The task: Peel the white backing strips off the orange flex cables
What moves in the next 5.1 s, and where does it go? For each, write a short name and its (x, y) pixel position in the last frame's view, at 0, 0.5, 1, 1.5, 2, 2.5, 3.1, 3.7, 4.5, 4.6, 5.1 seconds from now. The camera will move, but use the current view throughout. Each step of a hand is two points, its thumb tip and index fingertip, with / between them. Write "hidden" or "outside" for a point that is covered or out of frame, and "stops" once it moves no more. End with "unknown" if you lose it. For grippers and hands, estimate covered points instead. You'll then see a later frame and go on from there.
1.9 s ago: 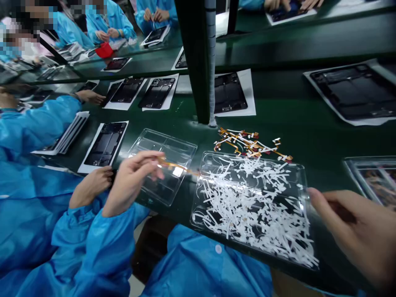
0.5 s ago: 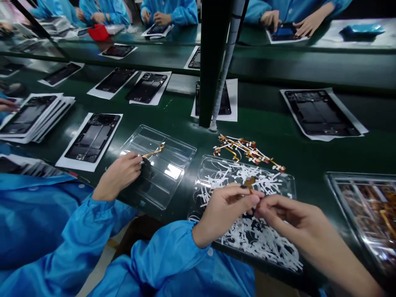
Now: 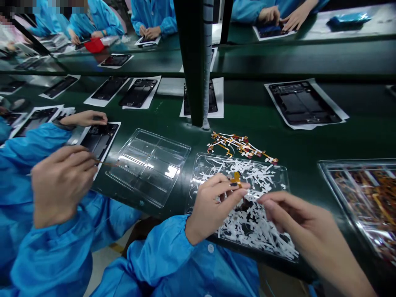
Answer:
orange flex cable: (238, 183) (247, 192) (248, 196) (242, 190) (241, 191) (237, 188) (236, 188) (246, 202) (239, 191) (244, 189) (245, 194)
left hand: (249, 195)/(250, 192) (240, 204)/(240, 182) (251, 198)/(246, 188) (241, 191)/(239, 178) (240, 193)/(240, 188) (236, 191)/(235, 189) (232, 187)/(234, 187) (233, 183)/(243, 179) (233, 187)/(235, 188) (228, 186)/(230, 187) (240, 194)/(245, 190)
right hand: (259, 202)/(253, 205) (251, 200)/(246, 211) (250, 205)/(244, 194) (249, 198)/(248, 198) (245, 197)/(239, 193) (242, 197)/(236, 193) (240, 198)/(234, 195) (253, 199)/(250, 197) (245, 197)/(237, 191) (252, 198)/(246, 194) (249, 203)/(241, 196)

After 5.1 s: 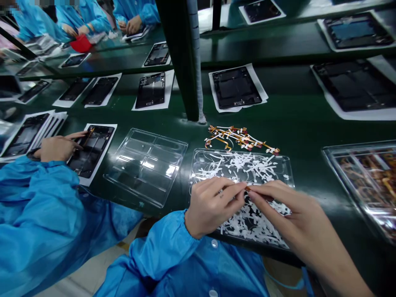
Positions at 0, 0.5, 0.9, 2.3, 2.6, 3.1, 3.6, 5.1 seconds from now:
orange flex cable: (246, 189) (245, 190) (245, 188) (277, 186) (258, 173) (250, 180) (243, 180) (245, 172)
left hand: (241, 189)/(246, 185) (227, 185)/(233, 184) (234, 182)/(240, 184) (277, 208)/(275, 203) (259, 186)/(258, 186) (251, 182)/(253, 180) (246, 184)/(247, 184) (251, 178)/(249, 181)
right hand: (251, 198)/(242, 192) (257, 201)/(252, 197) (251, 199)/(247, 196) unknown

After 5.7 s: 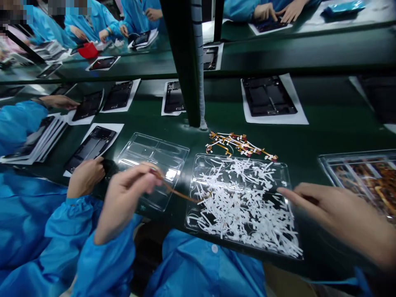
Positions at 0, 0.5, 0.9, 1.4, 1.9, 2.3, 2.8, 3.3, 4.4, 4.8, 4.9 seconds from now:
orange flex cable: (176, 192) (133, 163) (133, 163) hidden hidden hidden hidden hidden hidden hidden hidden
orange flex cable: hidden hidden hidden hidden (269, 135) (268, 176) (250, 181) (233, 177) (240, 183) (244, 186) (242, 186)
left hand: (161, 172)/(163, 177) (128, 162)/(129, 156) (162, 179)/(168, 173) (205, 225)/(214, 227) (234, 202)/(242, 203) (266, 175)/(267, 173) (247, 182)/(249, 178) (222, 177)/(227, 175) (236, 185)/(238, 183) (229, 183)/(232, 179) (233, 185)/(236, 180)
right hand: (281, 192)/(300, 205) (246, 143)/(250, 145) (241, 147)/(248, 148) (242, 139)/(243, 134) (283, 138)/(281, 141) (270, 184)/(268, 184) (256, 191)/(250, 187) (242, 187)/(238, 185) (244, 189)/(236, 186) (249, 191)/(247, 196) (248, 191)/(246, 196)

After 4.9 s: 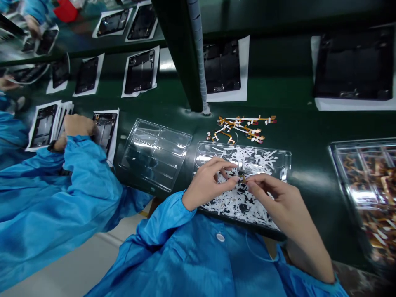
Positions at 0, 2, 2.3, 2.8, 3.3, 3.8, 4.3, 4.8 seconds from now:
orange flex cable: (243, 178) hidden (262, 191) (259, 188) (256, 187) (254, 184) (254, 181) (256, 179)
left hand: (235, 177)/(238, 172) (246, 187)/(248, 174) (262, 196)/(259, 193) (256, 190)/(256, 186) (258, 189)/(256, 187) (252, 182)/(251, 184) (254, 181)/(252, 182) (258, 182)/(257, 186)

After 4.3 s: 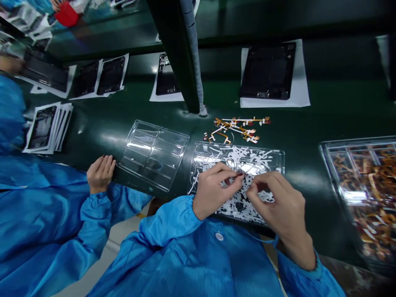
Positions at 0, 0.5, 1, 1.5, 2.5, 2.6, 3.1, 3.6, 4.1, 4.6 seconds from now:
orange flex cable: (239, 174) (241, 172) (240, 172) (238, 181) (146, 144) (146, 144) hidden hidden hidden hidden
orange flex cable: hidden hidden hidden hidden hidden (222, 124) (220, 156) (251, 163) (252, 168) (241, 164)
left hand: (243, 177)/(242, 177) (246, 177)/(246, 181) (240, 177)/(246, 182) (235, 184)/(238, 183) (151, 159)/(153, 151) (158, 160)/(162, 153) (225, 174)/(223, 149) (249, 163)/(254, 146) (250, 170)/(249, 167) (238, 166)/(240, 162)
right hand: (253, 184)/(253, 187) (245, 184)/(244, 175) (245, 179)/(244, 175) (250, 178)/(247, 181) (216, 129)/(219, 130) (222, 121)/(224, 123) (233, 165)/(225, 161) (253, 168)/(251, 161) (255, 168)/(255, 170) (246, 171)/(240, 170)

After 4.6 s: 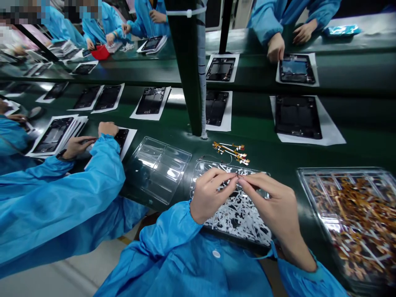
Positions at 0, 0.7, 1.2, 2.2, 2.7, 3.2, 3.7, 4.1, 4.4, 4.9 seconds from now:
orange flex cable: (238, 177) (239, 184) (237, 187) (235, 187) (240, 185) (240, 185) (242, 188) (254, 194) (249, 189) (244, 179)
left hand: (235, 178)/(236, 176) (222, 182)/(226, 184) (225, 179)/(232, 174) (224, 182)/(226, 183) (233, 179)/(236, 181) (225, 179)/(233, 176) (234, 183)/(236, 185) (231, 184)/(236, 180) (253, 198)/(252, 200) (249, 187)/(244, 189)
right hand: (241, 184)/(237, 182) (244, 187)/(240, 187) (239, 185)/(236, 186) (241, 186)/(237, 187) (247, 190)/(244, 191) (244, 189)/(241, 190) (248, 194)/(245, 193) (261, 199)/(250, 168) (244, 199)/(230, 161) (258, 181)/(255, 169)

